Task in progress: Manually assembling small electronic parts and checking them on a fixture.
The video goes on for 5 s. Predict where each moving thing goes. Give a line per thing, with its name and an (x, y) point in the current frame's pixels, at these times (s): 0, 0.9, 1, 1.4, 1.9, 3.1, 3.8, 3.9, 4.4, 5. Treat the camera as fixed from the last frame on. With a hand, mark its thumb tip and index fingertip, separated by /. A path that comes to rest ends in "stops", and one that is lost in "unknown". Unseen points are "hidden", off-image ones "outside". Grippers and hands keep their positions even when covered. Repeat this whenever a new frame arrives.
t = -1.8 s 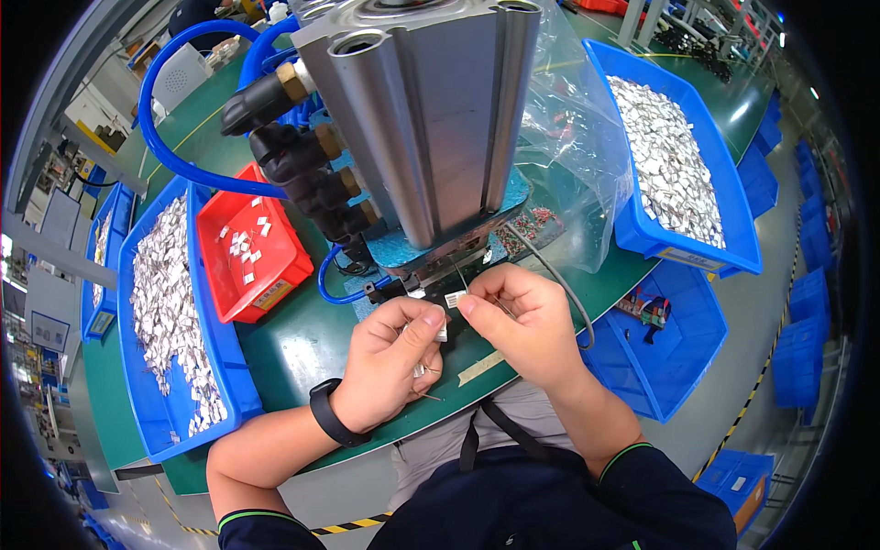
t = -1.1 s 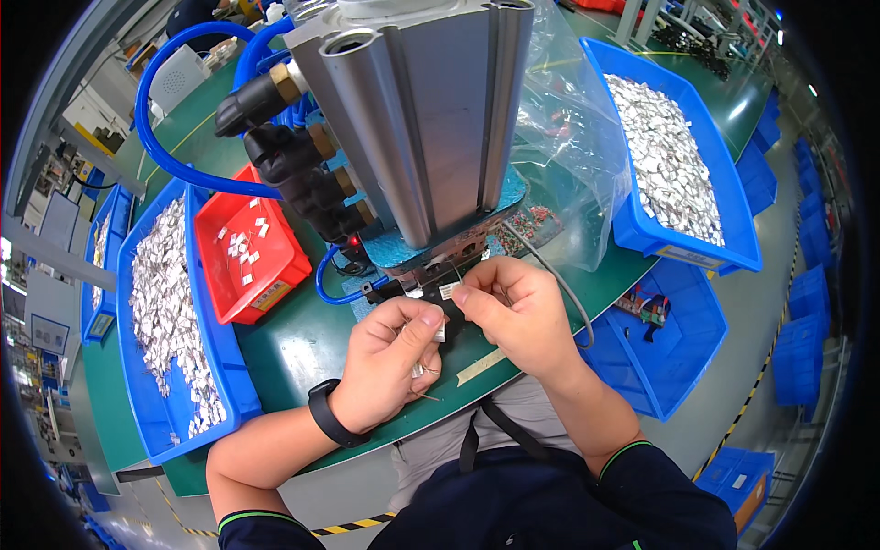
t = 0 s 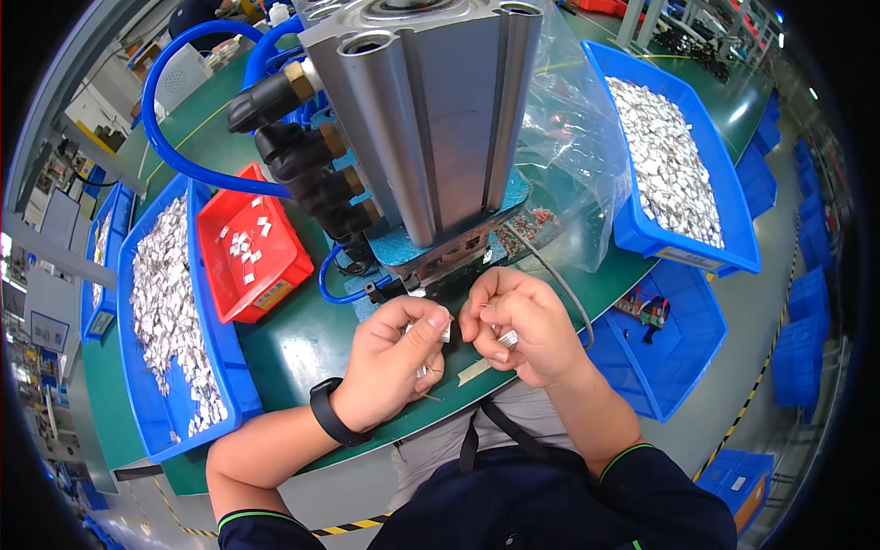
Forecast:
bunch of small white wired parts: (419, 366) (411, 339) (411, 338) (410, 339) (411, 338) (421, 351) (426, 345) (423, 342) (418, 371) (415, 370)
small white wired part: (445, 331) (468, 320) (462, 331) (468, 290) (464, 285) hidden hidden hidden hidden hidden
small white wired part: hidden hidden hidden hidden hidden hidden (440, 338) (442, 334) (450, 320) (445, 297)
left hand: (434, 317)/(443, 321) (442, 326)/(443, 322) (440, 324)/(443, 321) (441, 321)/(445, 320) (439, 321)/(441, 321) (460, 352)/(454, 296) (464, 346)/(456, 302) (457, 340)/(456, 309) (433, 316)/(450, 315) (425, 311)/(442, 306)
right hand: (482, 306)/(476, 301) (470, 321)/(469, 322) (464, 332)/(463, 329) (477, 280)/(489, 294) (472, 279)/(490, 293) (453, 331)/(442, 320) (457, 311)/(448, 314) (466, 308)/(455, 313) (462, 326)/(453, 331) (463, 290)/(461, 307)

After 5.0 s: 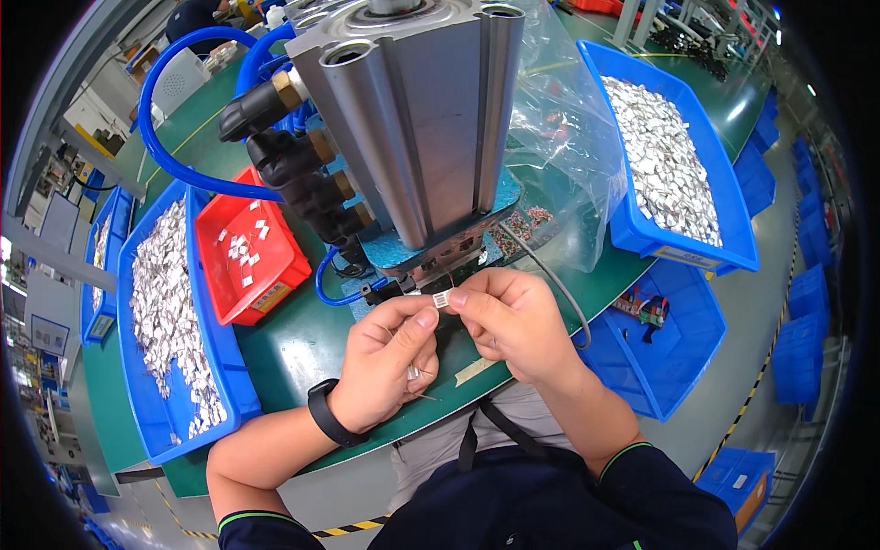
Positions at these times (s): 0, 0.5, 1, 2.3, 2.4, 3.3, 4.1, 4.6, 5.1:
small white wired part: hidden hidden hidden hidden hidden (454, 334) (447, 297) (444, 293) (450, 312)
left hand: (422, 312)/(439, 307) (420, 311)/(443, 307) (421, 310)/(443, 308) (413, 309)/(455, 305) (417, 314)/(458, 306) (430, 326)/(448, 329) (429, 318)/(433, 316) stops
right hand: (459, 291)/(458, 309) (459, 288)/(459, 305) (460, 286)/(462, 299) (429, 336)/(421, 316) (423, 339)/(414, 321) (454, 345)/(454, 315) (458, 288)/(469, 301) (456, 287)/(471, 302) (465, 302)/(465, 303)

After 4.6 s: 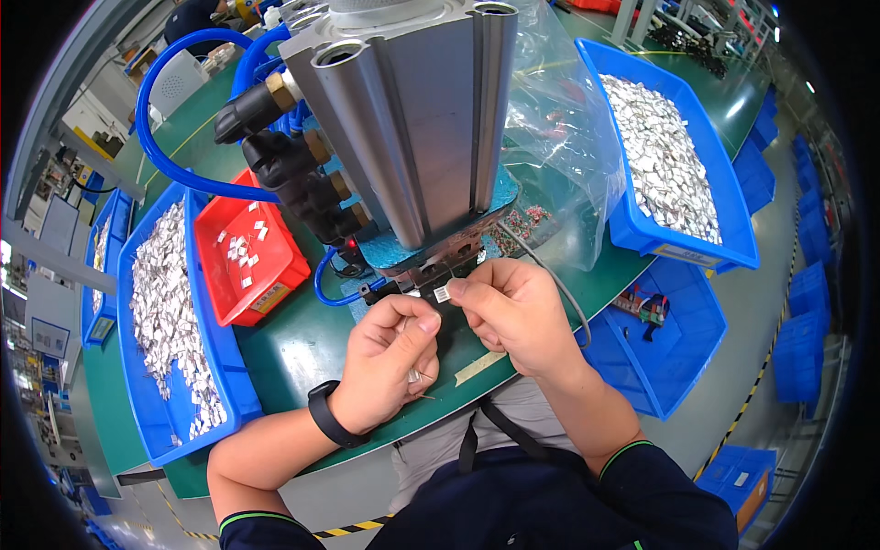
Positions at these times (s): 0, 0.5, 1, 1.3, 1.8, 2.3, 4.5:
small white wired part: (443, 293) (449, 312) (488, 354) hidden hidden hidden hidden
small white wired part: hidden hidden hidden hidden (452, 327) (449, 318) (457, 290)
left hand: (427, 319)/(433, 318) (423, 315)/(432, 318) (403, 305)/(442, 301) (413, 311)/(448, 295) (438, 333)/(458, 327) (426, 319)/(450, 306) (431, 325)/(442, 324)
right hand: (455, 286)/(470, 301) (464, 301)/(464, 302) (451, 323)/(443, 324) (429, 328)/(421, 323) (458, 304)/(459, 304) (455, 320)/(456, 324) (467, 286)/(479, 302)

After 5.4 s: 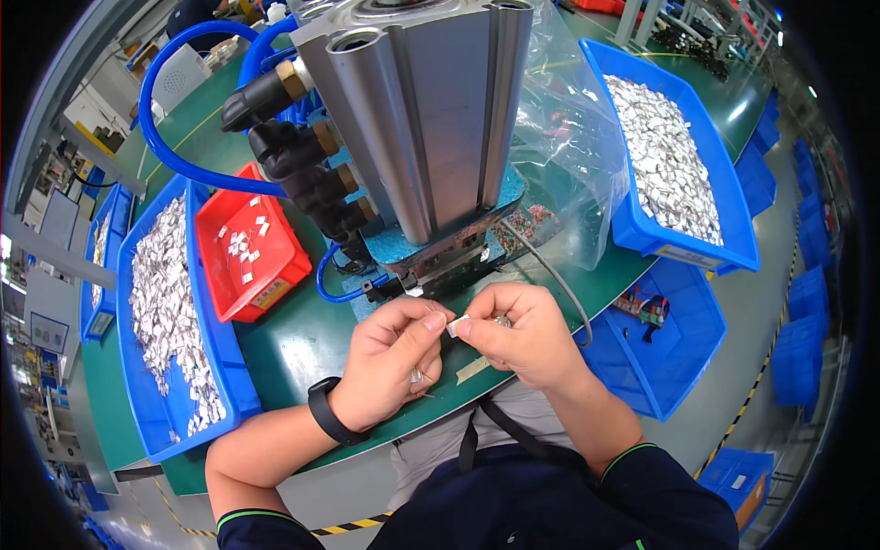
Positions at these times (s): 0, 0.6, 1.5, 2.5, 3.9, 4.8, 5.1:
small white wired part: hidden hidden (450, 337) (445, 302) (455, 325) hidden hidden
left hand: (433, 319)/(447, 318) (410, 304)/(439, 308) (432, 323)/(447, 334) (427, 316)/(434, 316) (429, 317)/(435, 319) (424, 305)/(437, 315) (424, 305)/(437, 316)
right hand: (459, 325)/(467, 326) (446, 344)/(445, 332) (473, 313)/(474, 307) (458, 288)/(458, 297) (464, 307)/(466, 310) (465, 382)/(462, 379) (503, 419)/(499, 417)

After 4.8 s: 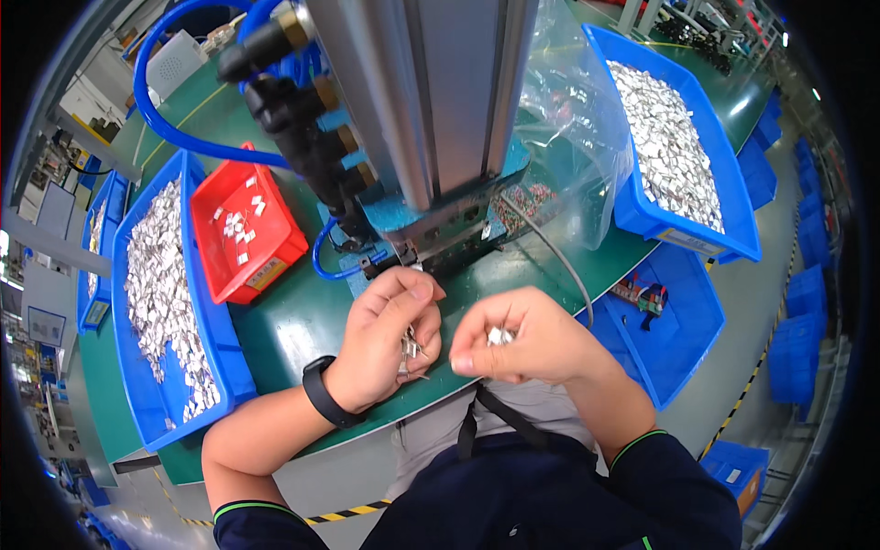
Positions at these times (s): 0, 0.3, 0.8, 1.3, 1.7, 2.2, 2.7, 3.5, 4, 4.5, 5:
small white wired part: hidden hidden hidden hidden hidden hidden hidden (446, 296) (447, 327) (446, 326) (444, 287)
left hand: (421, 282)/(435, 293) (421, 282)/(435, 294) (418, 283)/(430, 296) (420, 285)/(432, 298) (418, 279)/(430, 292) (417, 280)/(434, 297) (421, 280)/(437, 293) (429, 294)/(437, 294) (439, 301)/(458, 298) (434, 300)/(445, 300) (419, 287)/(440, 282)
right hand: (463, 363)/(460, 360) (501, 402)/(497, 400) (476, 374)/(473, 370) (496, 394)/(495, 388) (709, 159)/(716, 119) (443, 352)/(447, 320) (430, 340)/(426, 327) (458, 308)/(456, 300) (457, 315)/(458, 323) (457, 320)/(457, 324) (458, 277)/(461, 287)

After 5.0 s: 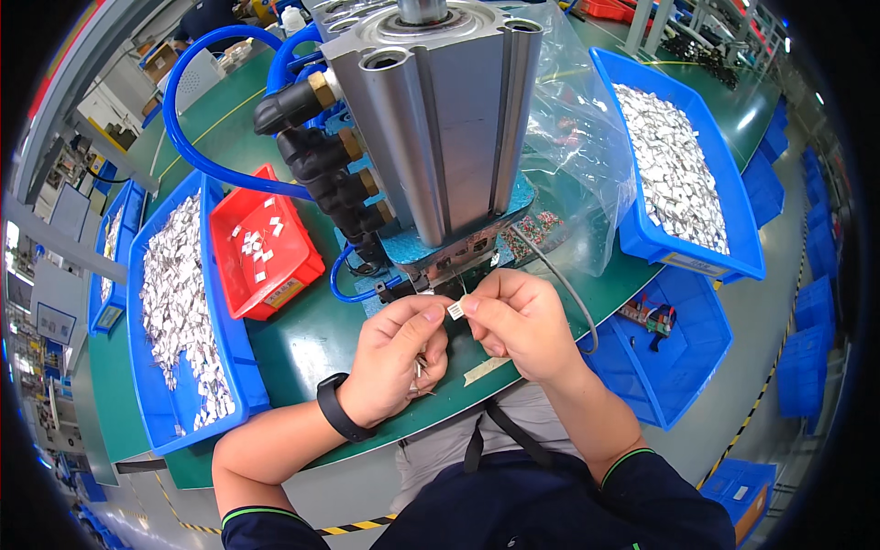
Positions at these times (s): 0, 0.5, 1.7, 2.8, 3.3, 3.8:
small white wired part: (455, 311) (454, 298) (491, 345) hidden hidden hidden
small white wired part: hidden hidden hidden hidden (464, 303) (463, 332)
left hand: (432, 311)/(452, 307) (431, 309)/(452, 308) (420, 299)/(455, 310) (431, 305)/(459, 311) (449, 327)/(458, 320) (445, 326)/(450, 330)
right hand: (469, 302)/(472, 311) (467, 289)/(476, 303) (453, 352)/(448, 337) (428, 357)/(434, 349) (486, 306)/(478, 306) (474, 326)/(471, 326)

